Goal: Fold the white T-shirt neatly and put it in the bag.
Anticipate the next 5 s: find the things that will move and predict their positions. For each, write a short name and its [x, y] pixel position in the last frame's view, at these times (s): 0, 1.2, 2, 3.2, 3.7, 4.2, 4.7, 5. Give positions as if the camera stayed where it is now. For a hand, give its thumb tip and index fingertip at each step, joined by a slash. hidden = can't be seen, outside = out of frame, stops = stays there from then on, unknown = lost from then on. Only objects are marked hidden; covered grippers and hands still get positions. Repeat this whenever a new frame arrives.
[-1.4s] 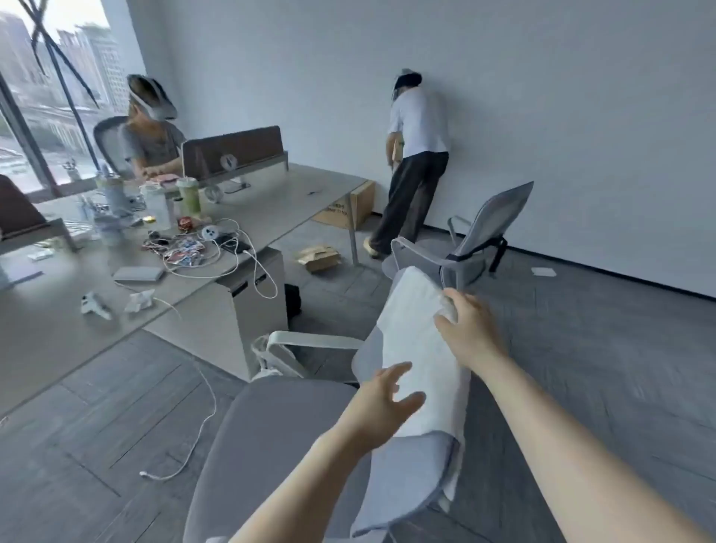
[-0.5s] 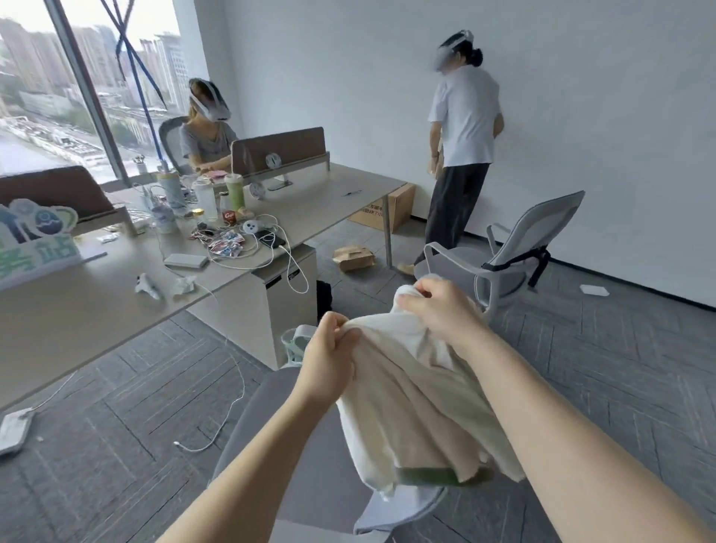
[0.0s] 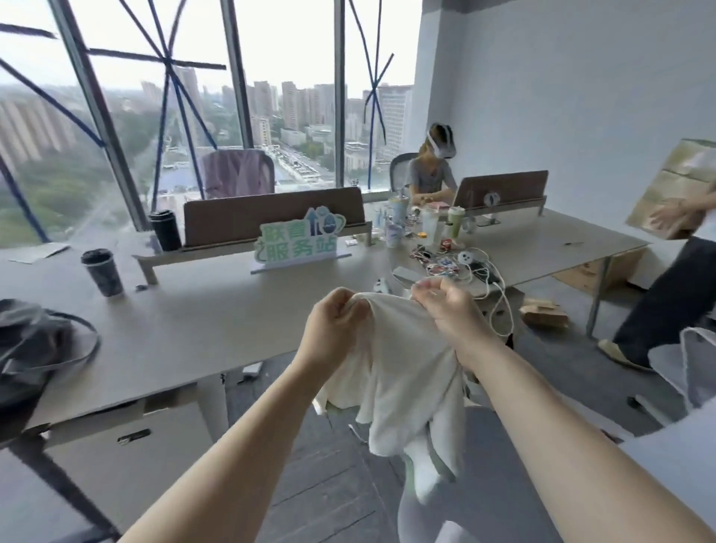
white T-shirt with green trim: [401, 375] [237, 283] [235, 312] [231, 271] [226, 260] [200, 258] [206, 260] [216, 242]
left hand: [361, 303]/[359, 316] [207, 262]/[206, 268] [225, 325]/[234, 324] [196, 220]/[204, 223] [176, 208]/[178, 212] [189, 198]/[192, 203] [175, 199]/[175, 204] [161, 189]/[162, 197]
right hand: [409, 285]/[413, 292] [241, 256]/[241, 254] [275, 314]/[270, 316] [264, 260]/[259, 257] [272, 225]/[267, 229] [219, 264]/[225, 256] [252, 242]/[245, 243] [249, 191]/[253, 195]

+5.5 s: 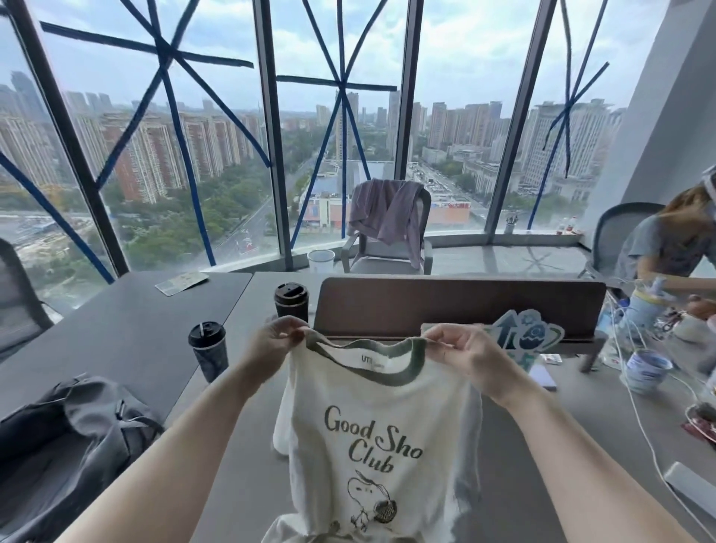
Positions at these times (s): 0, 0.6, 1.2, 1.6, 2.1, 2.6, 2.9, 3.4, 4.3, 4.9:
white T-shirt with green trim: [375, 448] [386, 446] [381, 449] [384, 447] [370, 431] [383, 414] [395, 390] [358, 360] [389, 379] [401, 357]
left hand: [302, 330]/[311, 332] [357, 317]/[358, 319] [362, 323]/[367, 340] [375, 348]/[377, 340] [360, 322]/[375, 319] [360, 312]/[359, 299] [349, 313]/[354, 301] [374, 275]/[366, 267] [383, 322]/[375, 319] [361, 312]/[354, 318]
right hand: [421, 346]/[416, 352] [376, 326]/[381, 322] [375, 333]/[376, 334] [375, 333]/[389, 340] [392, 355]/[369, 351] [395, 289]/[416, 308] [417, 276]/[441, 295] [419, 240]/[426, 252] [416, 234]/[404, 216] [472, 186]/[458, 179]

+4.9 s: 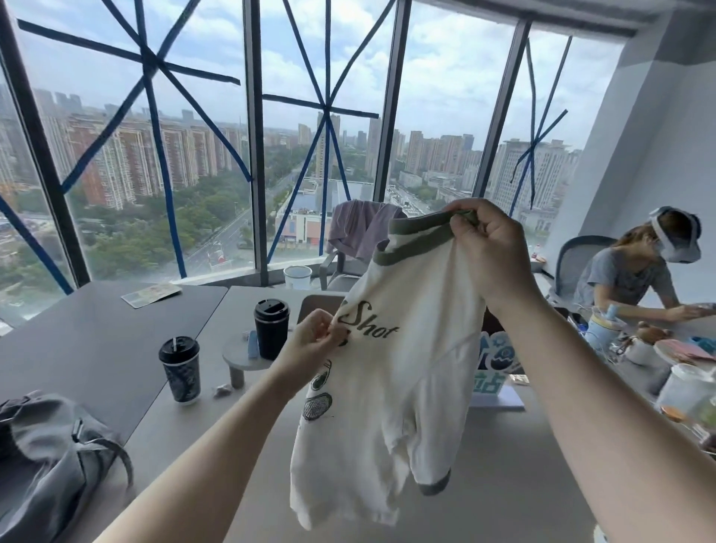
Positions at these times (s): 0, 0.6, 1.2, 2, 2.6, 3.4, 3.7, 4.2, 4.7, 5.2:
white T-shirt with green trim: [386, 375] [404, 367] [373, 379] [371, 507] [364, 498] [356, 489] [338, 483] [333, 481] [331, 482] [326, 477]
left hand: [346, 330]/[339, 336] [341, 395]/[335, 397] [270, 374]/[275, 385] [299, 452]/[299, 460] [276, 461]/[280, 459] [266, 486]/[261, 471] [236, 427]/[238, 428] [216, 486]/[219, 488] [222, 508]/[211, 518] [228, 495]/[221, 510]
right hand: [456, 217]/[444, 210] [484, 196]/[473, 187] [483, 269]/[476, 267] [472, 456]/[467, 448] [444, 491]/[442, 476] [291, 506]/[286, 498] [261, 527]/[269, 507] [253, 536]/[255, 536] [242, 533]/[242, 532] [249, 514]/[247, 507]

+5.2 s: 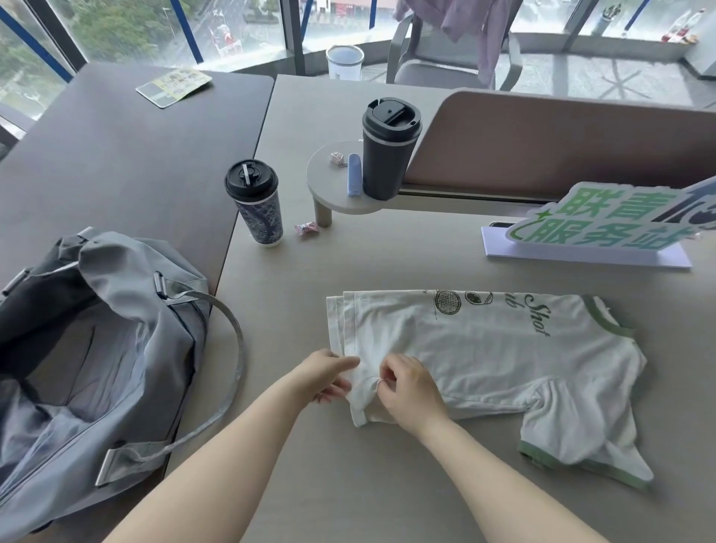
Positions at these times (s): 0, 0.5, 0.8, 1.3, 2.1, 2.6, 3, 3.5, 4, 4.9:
white T-shirt with green trim: [479, 358] [480, 360] [482, 360] [498, 356] [504, 357] [505, 367] [506, 371] [504, 376] stops
left hand: [357, 362]/[349, 373] [365, 375]/[357, 381] [377, 335]/[368, 344] [352, 340]/[330, 299] [360, 377]/[347, 374] [354, 431]/[359, 423] [367, 400]/[377, 412] [357, 428]/[357, 424] [346, 430]/[351, 440] [349, 438]/[349, 441]
right hand: [386, 384]/[386, 381] [390, 372]/[384, 372] [377, 366]/[381, 362] [432, 291]/[445, 316] [433, 293]/[445, 313] [424, 314]/[433, 336] [411, 347]/[421, 368] [405, 365]/[428, 392] [403, 375]/[418, 397] [398, 377]/[414, 396]

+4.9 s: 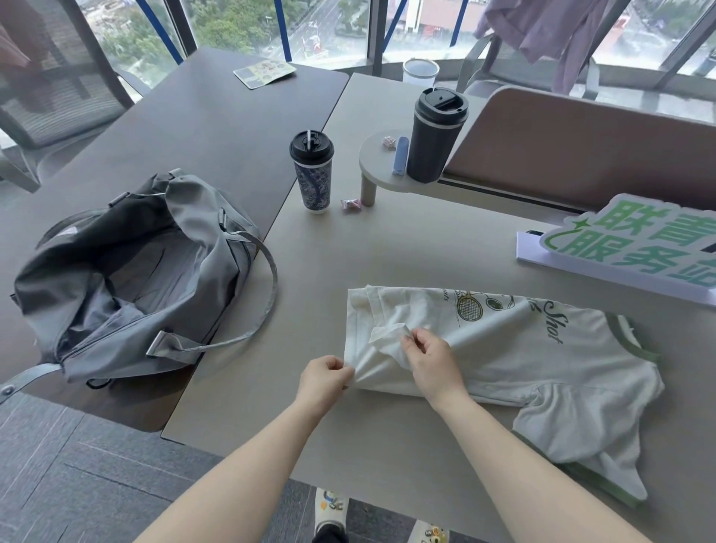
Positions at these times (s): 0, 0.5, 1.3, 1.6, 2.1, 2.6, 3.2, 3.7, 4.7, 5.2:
white T-shirt with green trim: [501, 353] [495, 352] [486, 345] [485, 346] [485, 347] [488, 351] [487, 353] [492, 352] [528, 365] [504, 358]
left hand: [350, 377]/[349, 381] [356, 330]/[364, 361] [361, 298]/[362, 265] [365, 289]/[364, 265] [372, 307]/[355, 288] [360, 319]/[345, 297] [363, 330]/[367, 304] [519, 394]/[502, 390] [579, 399]/[563, 403] [561, 425]/[554, 432]
right hand: [403, 332]/[415, 353] [379, 367]/[376, 370] [362, 358]/[356, 356] [409, 379]/[402, 368] [425, 391]/[415, 390] [436, 398]/[427, 383] [490, 389]/[482, 384] [605, 427]/[611, 444] [662, 417]/[650, 431] [624, 458]/[639, 471]

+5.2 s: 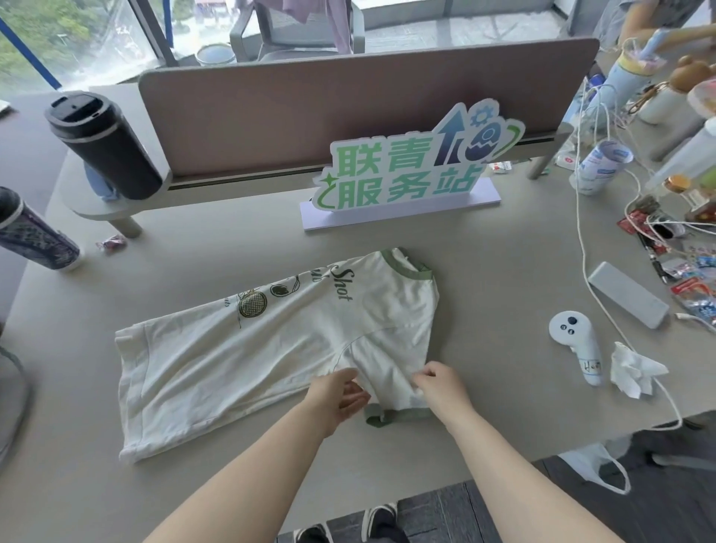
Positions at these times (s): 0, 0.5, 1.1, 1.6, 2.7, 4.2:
white T-shirt with green trim: [291, 341] [290, 343] [289, 343] [264, 340] [276, 343] [286, 351]
left hand: [358, 377]/[357, 386] [366, 367]/[367, 372] [369, 383]/[360, 380] [320, 319]/[324, 329] [172, 347]/[194, 328] [210, 331]/[214, 331]
right hand: [415, 379]/[423, 386] [410, 377]/[409, 368] [416, 380]/[427, 351] [412, 296]/[409, 299] [233, 391]/[225, 384] [300, 444]/[292, 441]

